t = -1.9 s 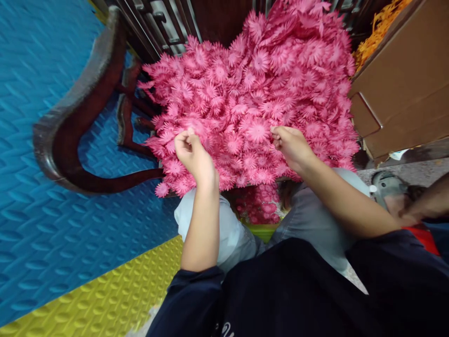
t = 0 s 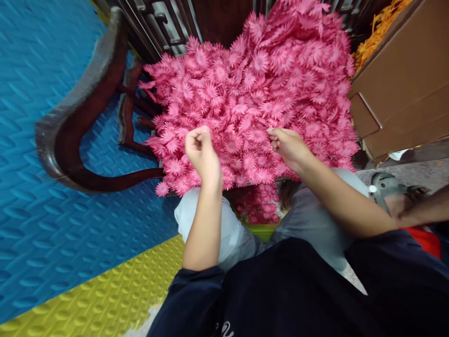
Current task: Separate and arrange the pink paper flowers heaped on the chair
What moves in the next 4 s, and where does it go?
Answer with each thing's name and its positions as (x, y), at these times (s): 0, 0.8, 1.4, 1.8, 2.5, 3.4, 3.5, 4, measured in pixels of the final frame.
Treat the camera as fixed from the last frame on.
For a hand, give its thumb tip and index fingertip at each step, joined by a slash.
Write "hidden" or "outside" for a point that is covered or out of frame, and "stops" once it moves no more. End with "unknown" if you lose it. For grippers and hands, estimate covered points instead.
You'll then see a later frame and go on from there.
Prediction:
small stack of pink paper flowers: (260, 134) (253, 142) (251, 133) (254, 142) stops
left hand: (202, 123)/(203, 133) (251, 145)/(251, 146) (194, 132)/(191, 132) (253, 141)/(251, 144) (250, 145)/(252, 147) (239, 135)/(237, 138) (253, 143)/(252, 146) (251, 143)/(249, 146)
right hand: (267, 130)/(274, 136) (254, 144)/(252, 146) (263, 134)/(268, 140) (255, 140)/(256, 143) (254, 145)/(253, 145) (257, 139)/(258, 141) (256, 140)/(256, 143) (252, 143)/(255, 146)

